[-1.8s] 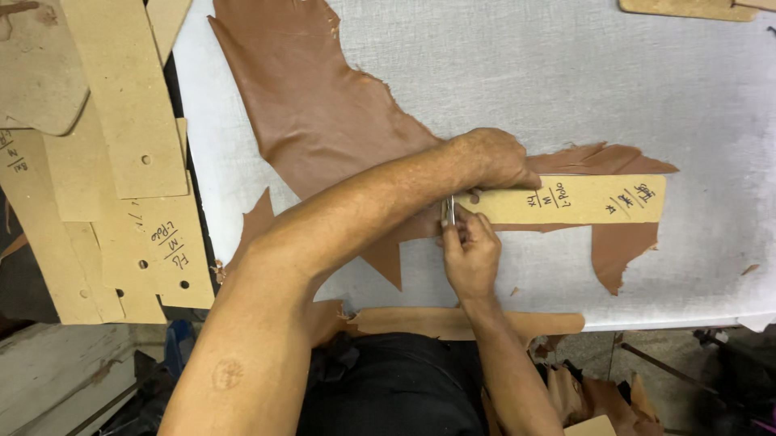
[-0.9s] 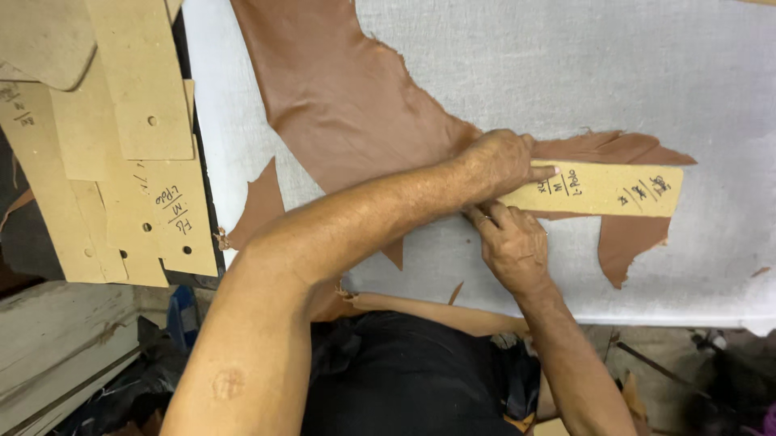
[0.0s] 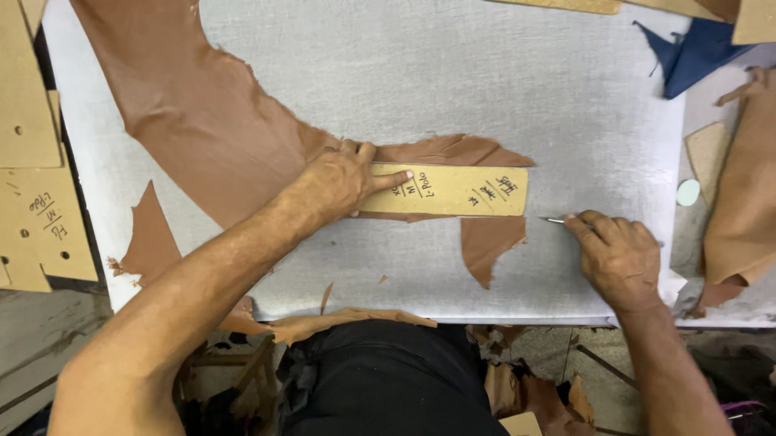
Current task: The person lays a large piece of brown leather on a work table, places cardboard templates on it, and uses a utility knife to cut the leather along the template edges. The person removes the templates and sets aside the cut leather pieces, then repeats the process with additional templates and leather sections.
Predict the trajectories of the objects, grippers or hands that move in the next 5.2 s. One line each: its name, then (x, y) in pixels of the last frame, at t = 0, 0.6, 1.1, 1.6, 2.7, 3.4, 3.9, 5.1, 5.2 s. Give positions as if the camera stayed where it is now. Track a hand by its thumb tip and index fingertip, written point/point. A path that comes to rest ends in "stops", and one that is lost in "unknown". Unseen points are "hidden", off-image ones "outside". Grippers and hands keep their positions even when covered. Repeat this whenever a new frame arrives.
metal utility knife: (567, 223) (566, 231) (564, 233) (580, 221) (382, 167) (494, 369) (308, 243) (495, 151) (518, 194)
large brown leather piece: (206, 121) (206, 121) (206, 121) (206, 121) (224, 106) (255, 115) (264, 105) (297, 110) (352, 169)
long narrow labeled cardboard template: (430, 190) (444, 204) (439, 199) hidden hidden hidden hidden hidden hidden
left hand: (351, 199)/(404, 177) (361, 184)/(364, 167) (368, 200)/(372, 177) (379, 51)/(388, 4) (320, 125)/(314, 109) (410, 336)/(427, 299) (162, 135)/(173, 110) (170, 150)/(170, 146) (226, 213)/(234, 202)
right hand: (582, 226)/(573, 218) (563, 218)/(565, 219) (562, 218)/(564, 226) (561, 220)/(578, 214) (411, 184)/(408, 170) (503, 376)/(520, 370) (327, 246)/(345, 242) (490, 159)/(494, 159) (512, 203)/(515, 204)

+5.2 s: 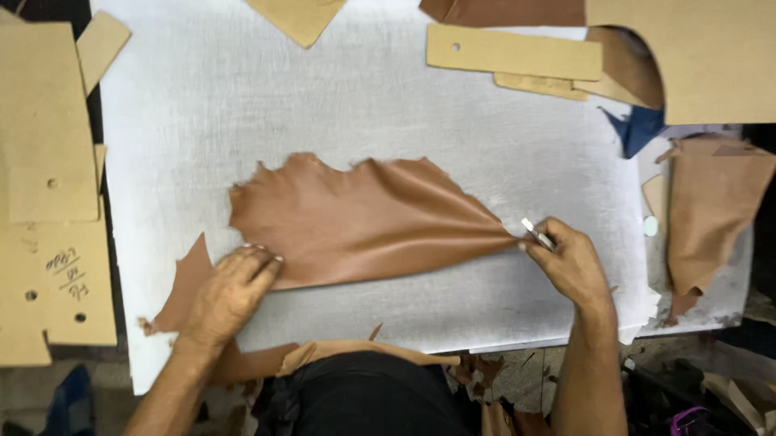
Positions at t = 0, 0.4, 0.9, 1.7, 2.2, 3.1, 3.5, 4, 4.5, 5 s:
metal utility knife: (538, 235) (507, 261) (535, 281) (561, 230) stops
large brown leather piece: (370, 220) (379, 241) (365, 237) (385, 224) stops
cardboard template with curved cutout: hidden hidden hidden hidden outside outside outside outside outside (302, 246)
plain rectangular cardboard template with hole: (46, 124) (46, 124) (46, 124) (46, 124) (46, 124) (181, 137) (223, 152) (199, 166) stops
cardboard template marked FL M: (68, 275) (68, 275) (68, 275) (68, 275) (68, 275) (121, 270) stops
tapered numbered cardboard template: (13, 272) (13, 272) (13, 272) (13, 272) (13, 272) (66, 232) (92, 228) stops
left hand: (266, 265)/(276, 254) (323, 282)/(307, 244) (510, 301)/(510, 245) (312, 247)/(281, 199) (191, 179)/(156, 143) (232, 192)/(180, 157) (264, 233)/(210, 187) (39, 206)/outside outside (213, 252)/(178, 239)
right hand: (523, 243)/(525, 244) (496, 267)/(503, 271) (516, 269)/(524, 267) (369, 289)/(370, 242) (367, 195)/(386, 159) (382, 183)/(398, 162) (376, 184)/(387, 165) (464, 324)/(465, 317) (473, 324)/(471, 315) (475, 325)/(473, 318)

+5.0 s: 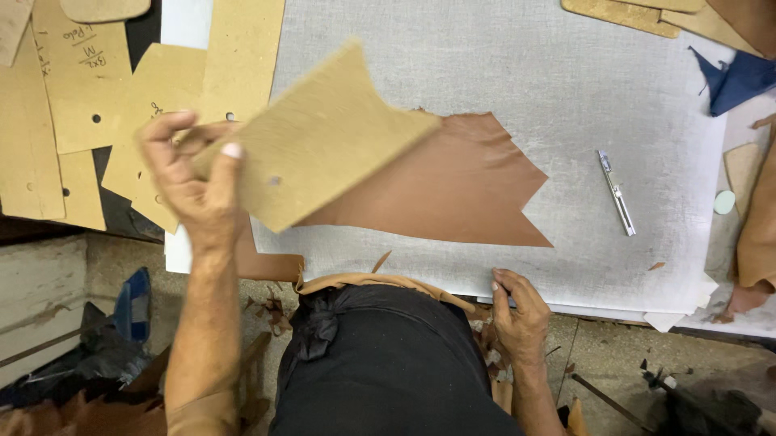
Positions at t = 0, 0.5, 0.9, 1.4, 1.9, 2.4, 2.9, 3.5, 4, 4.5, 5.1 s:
metal utility knife: (616, 193) (616, 193) (616, 193) (616, 193) (619, 177) (413, 138) (481, 143) (503, 167) (555, 246) (691, 256) (542, 273)
cardboard template with curved cutout: (315, 139) (448, 191) stops
left hand: (237, 143)/(205, 120) (389, 149)/(381, 121) (374, 200)/(370, 178) (377, 232)/(376, 208) (423, 232)/(425, 203) (457, 241)/(450, 191) (451, 244)/(456, 185) (457, 241)/(486, 168) (457, 239)/(483, 169) (454, 234)/(476, 170) (491, 272)/(532, 241)
right hand: (496, 282)/(495, 275) (492, 263)/(503, 242) (493, 260)/(503, 238) (493, 259)/(505, 237) (608, 193)/(625, 178) (429, 157)/(414, 140) (501, 168)/(478, 146) (503, 186)/(507, 174) (556, 261)/(549, 250) (615, 255)/(610, 252) (531, 283)/(541, 274)

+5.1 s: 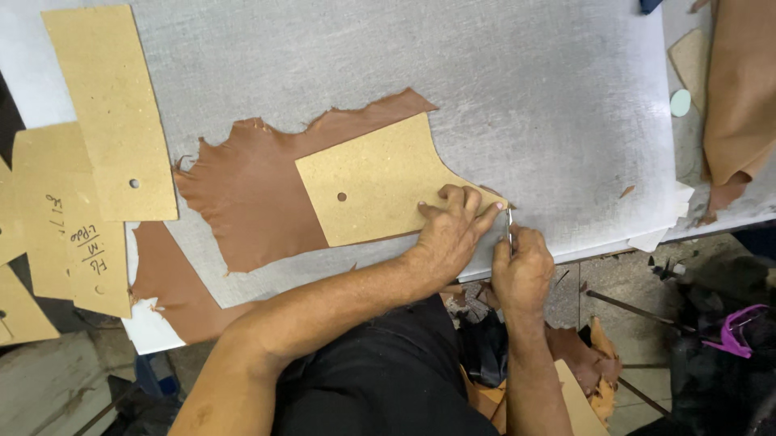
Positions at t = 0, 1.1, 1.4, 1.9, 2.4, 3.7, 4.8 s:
metal utility knife: (510, 233) (339, 229) (376, 262) (381, 240) (537, 210) (556, 213) (472, 240)
large brown leather piece: (267, 188) (267, 188) (267, 188) (267, 188) (267, 188) (396, 25) (424, 50)
cardboard template with curved cutout: (382, 184) (382, 184) (382, 184) (382, 184) (382, 184) (460, 154) outside
brown leather panel with curved cutout: hidden hidden hidden hidden hidden (470, 127) outside
left hand: (464, 242)/(495, 199) (379, 158)/(406, 152) (355, 203)/(400, 149) (353, 187)/(395, 156) (357, 224)/(379, 160) (425, 170)/(438, 156) (406, 41)/(395, 7)
right hand: (507, 241)/(515, 228) (346, 236)/(351, 229) (388, 271)/(379, 259) (412, 247)/(387, 230) (544, 214)/(539, 203) (521, 190)/(520, 184) (457, 236)/(455, 235)

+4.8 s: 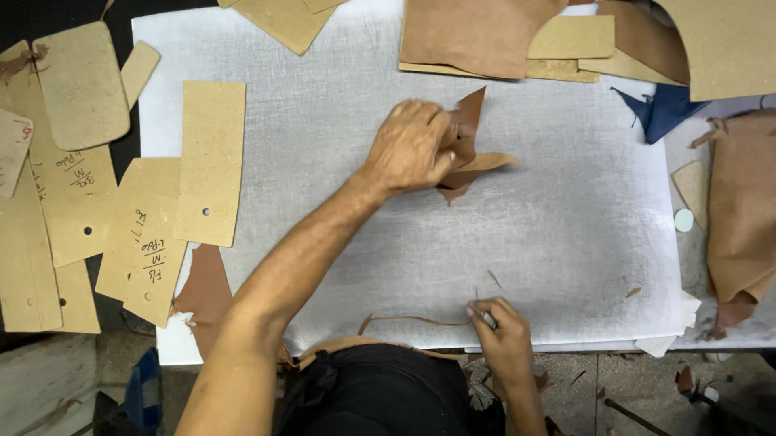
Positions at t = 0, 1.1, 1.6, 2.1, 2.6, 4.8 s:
metal utility knife: (485, 315) (432, 230) (428, 207) (478, 270) (470, 252) (512, 246)
large brown leather piece: (463, 151) (357, 242) (314, 151) (388, 230) (399, 233) (384, 238)
small cardboard template with size list: (10, 151) (10, 151) (10, 151) (10, 151) (10, 151) (59, 163)
left hand: (449, 141)/(445, 116) (339, 237)/(325, 234) (275, 131)/(268, 118) (374, 255)/(375, 242) (441, 284)/(424, 223) (60, 187)/(31, 174)
right hand: (471, 309)/(469, 308) (431, 236)/(436, 225) (430, 180)/(431, 186) (461, 264)/(476, 265) (457, 245)/(463, 247) (510, 241)/(516, 246)

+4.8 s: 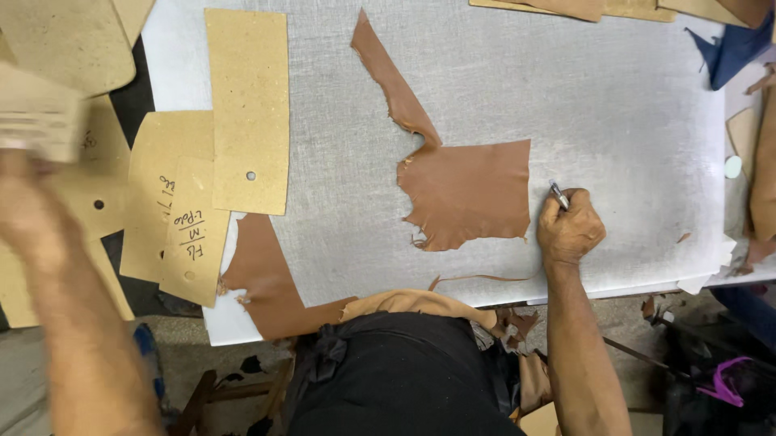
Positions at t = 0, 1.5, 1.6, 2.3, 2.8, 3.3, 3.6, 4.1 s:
metal utility knife: (560, 197) (550, 181) (520, 167) (549, 146) (522, 171) (507, 236) (440, 182) (474, 238)
small cardboard template with size list: (36, 115) (483, 170) stops
left hand: (43, 146)/(1, 130) (496, 243)/(476, 182) (500, 244)/(479, 182) (503, 232)/(493, 187) (471, 200)/(506, 159) (507, 166)/(475, 164) (509, 154)/(483, 159) (465, 173)/(513, 161)
right hand: (558, 192)/(564, 197) (557, 191)/(550, 172) (536, 178)/(531, 160) (569, 148)/(547, 138) (522, 180)/(525, 170) (503, 244)/(503, 239) (434, 184)/(442, 183) (483, 249)/(477, 236)

